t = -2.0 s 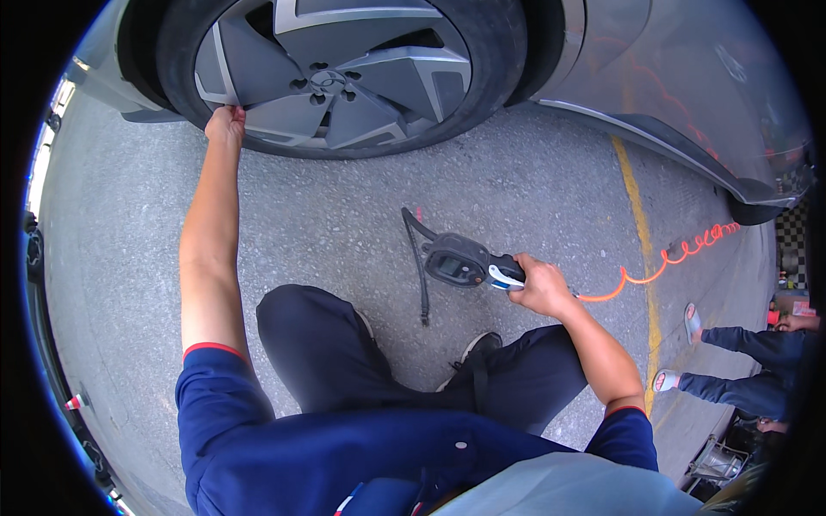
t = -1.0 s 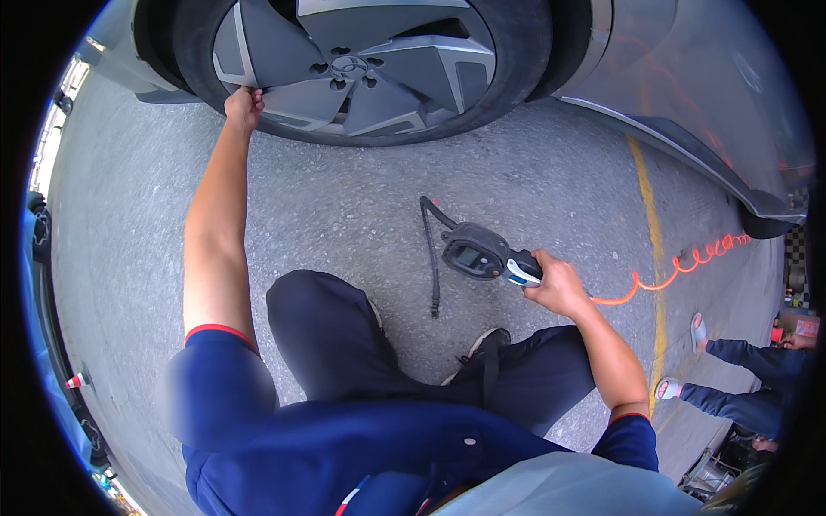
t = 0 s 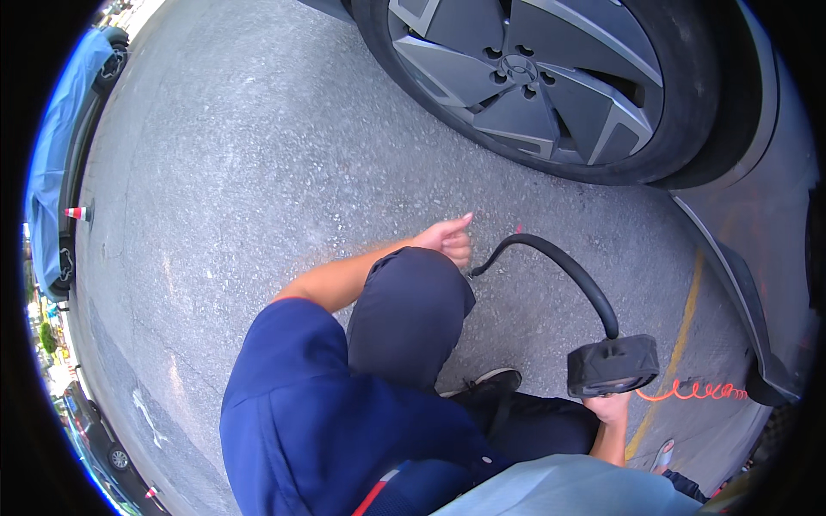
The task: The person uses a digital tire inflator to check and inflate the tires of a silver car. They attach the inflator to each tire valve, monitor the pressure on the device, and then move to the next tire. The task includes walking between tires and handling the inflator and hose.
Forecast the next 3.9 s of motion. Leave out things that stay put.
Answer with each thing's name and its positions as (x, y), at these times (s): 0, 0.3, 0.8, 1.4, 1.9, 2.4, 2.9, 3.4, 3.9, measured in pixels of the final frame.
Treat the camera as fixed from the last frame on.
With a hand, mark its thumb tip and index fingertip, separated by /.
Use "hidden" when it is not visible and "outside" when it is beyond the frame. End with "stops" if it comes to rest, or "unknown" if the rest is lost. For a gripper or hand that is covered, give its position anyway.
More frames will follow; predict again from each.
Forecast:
digital tire inflator with short black hose: (612, 365) (611, 374) (580, 312) (565, 298) (555, 276) (552, 274) (550, 268) (542, 267) (539, 266)
orange coiled air hose: (694, 390) (687, 390) (683, 397) (677, 391) (678, 388) (658, 376) stops
left hand: (473, 220)/(448, 247) (464, 187)/(482, 215) (374, 57)/(402, 70) (412, 38)/(420, 57) (422, 39)/(409, 52) (406, 35)/(391, 41) stops
right hand: (574, 395)/(589, 366) (570, 404)/(582, 367) (564, 371)/(576, 358) (549, 359)/(559, 345) (535, 338)/(543, 326) (530, 328)/(543, 321) (524, 325)/(532, 315) stops

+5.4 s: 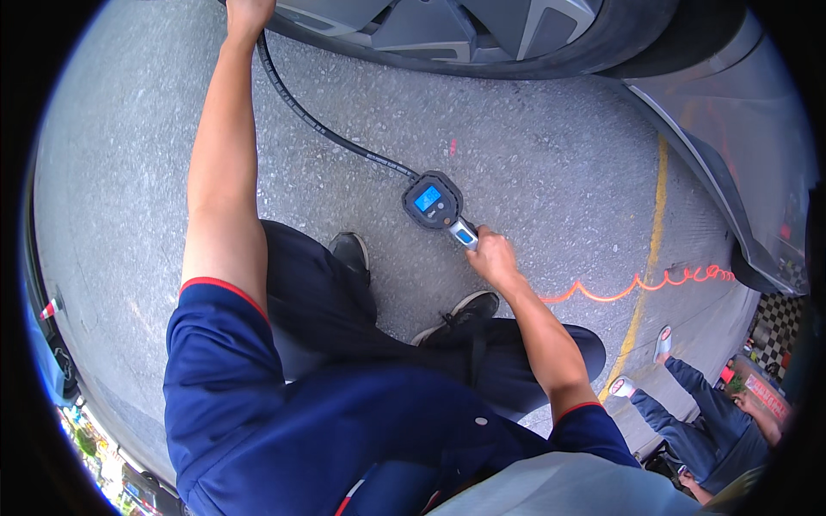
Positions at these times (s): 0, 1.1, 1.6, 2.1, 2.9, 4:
digital tire inflator with short black hose: (432, 200) (461, 199) (465, 194) (463, 196) (560, 216) (554, 223)
orange coiled air hose: (641, 281) (609, 286) (609, 277) (617, 284) (680, 308) (678, 307)
right hand: (471, 249)/(479, 236) (495, 240)/(477, 247) (490, 247)/(479, 237) (476, 251)/(479, 238) (562, 265)/(584, 256) (557, 271)/(582, 260)

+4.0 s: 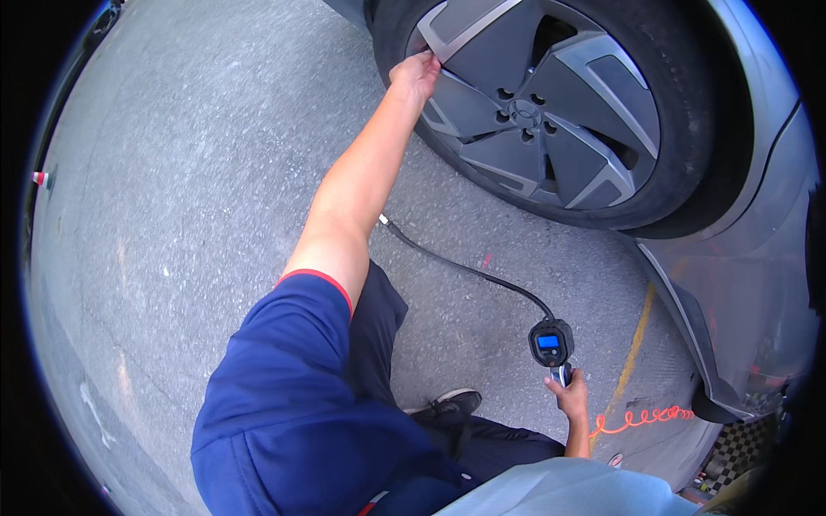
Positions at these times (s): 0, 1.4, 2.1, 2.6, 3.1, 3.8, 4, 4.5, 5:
digital tire inflator with short black hose: (551, 343) (541, 339) (541, 341) (539, 341) (525, 341) outside outside outside outside
orange coiled air hose: (643, 418) (650, 419) (646, 420) (648, 420) (667, 415) (716, 506) hidden hidden hidden
left hand: (426, 50)/(429, 49) (425, 55)/(430, 57) (420, 49)/(423, 50) (422, 53)/(422, 53) (399, 57)/(396, 64) outside/(376, 505) outside outside (652, 513)/(648, 515)
right hand: (545, 382)/(566, 377) (539, 381)/(563, 371) (541, 381)/(565, 371) (541, 381)/(566, 371) (537, 382)/(558, 373) outside outside outside outside

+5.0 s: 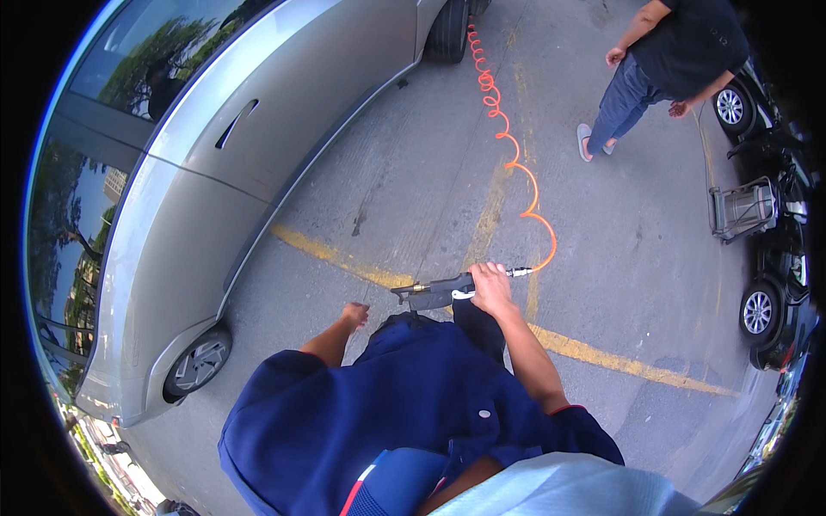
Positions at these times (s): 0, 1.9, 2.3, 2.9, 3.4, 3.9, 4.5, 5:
digital tire inflator with short black hose: (431, 295) (648, 59) (638, 35) outside outside outside outside outside
orange coiled air hose: (496, 110) (593, 7) outside outside outside outside outside outside
left hand: (369, 301)/(368, 308) (611, 46)/(611, 51) (611, 25)/(612, 29) outside outside outside outside outside
right hand: (478, 289)/(473, 274) (663, 68)/(661, 65) (652, 42)/(649, 39) outside outside outside outside outside

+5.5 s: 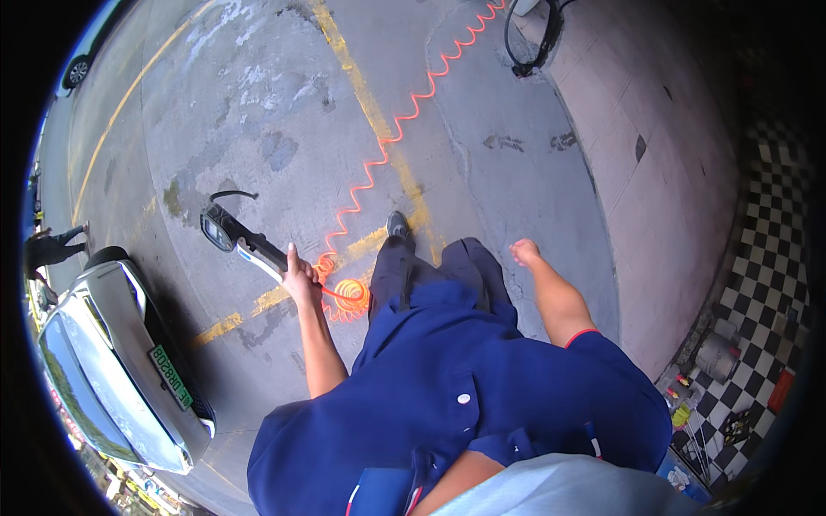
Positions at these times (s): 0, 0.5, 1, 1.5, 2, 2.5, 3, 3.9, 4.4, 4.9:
digital tire inflator with short black hose: (221, 227) (278, 117) (331, 82) outside hidden hidden hidden hidden hidden hidden
orange coiled air hose: (329, 258) (374, 108) (394, 94) outside outside outside outside outside outside outside
black pressure washer hose: (508, 39) (508, 39) (508, 39) (508, 39) (508, 39) (508, 39) outside outside outside outside
left hand: (291, 244)/(295, 261) (340, 142)/(341, 149) (382, 102)/(381, 107) outside outside unknown
right hand: (508, 244)/(512, 245) (466, 103)/(471, 103) (421, 79)/(420, 84) outside outside outside outside outside outside outside

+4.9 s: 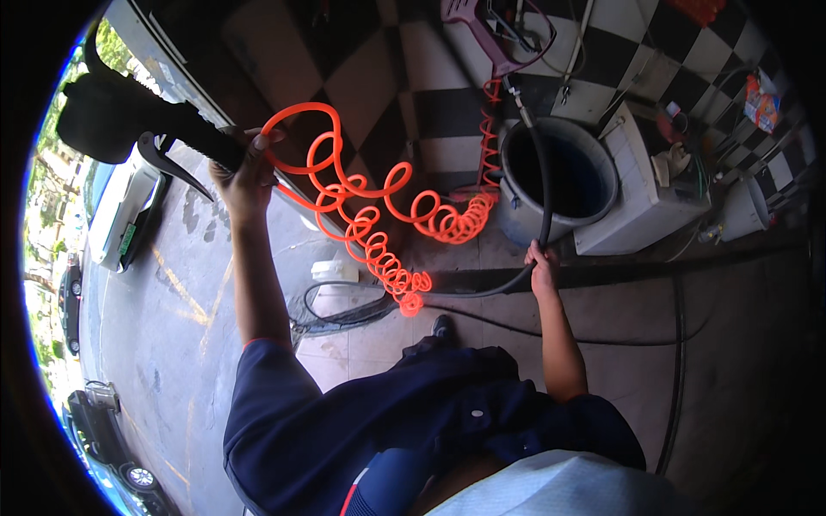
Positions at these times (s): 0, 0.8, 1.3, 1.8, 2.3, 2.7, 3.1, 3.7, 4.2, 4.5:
digital tire inflator with short black hose: (106, 116) outside outside outside outside outside outside hidden hidden hidden
orange coiled air hose: (387, 219) (430, 179) (446, 171) (423, 163) (417, 154) (411, 161) (406, 168) (417, 194) stops
black pressure washer hose: (520, 277) (543, 248) (545, 256) (553, 246) (551, 246) (545, 244) (537, 241) (498, 219) (465, 233) (465, 233)
left hand: (260, 138)/(246, 143) (427, 41)/(423, 44) (429, 20)/(425, 23) (407, 21)/(402, 26) outside outside outside (374, 374)/(372, 386) (370, 445)/(375, 446) (344, 449)/(349, 451)
right hand: (533, 241)/(535, 250) (550, 220)/(554, 228) (549, 229)/(550, 234) (562, 221)/(561, 226) (564, 221)/(562, 227) (554, 216)/(555, 223) (544, 214)/(545, 220) (505, 189)/(503, 190) (493, 206)/(505, 205) (373, 277)/(375, 278)

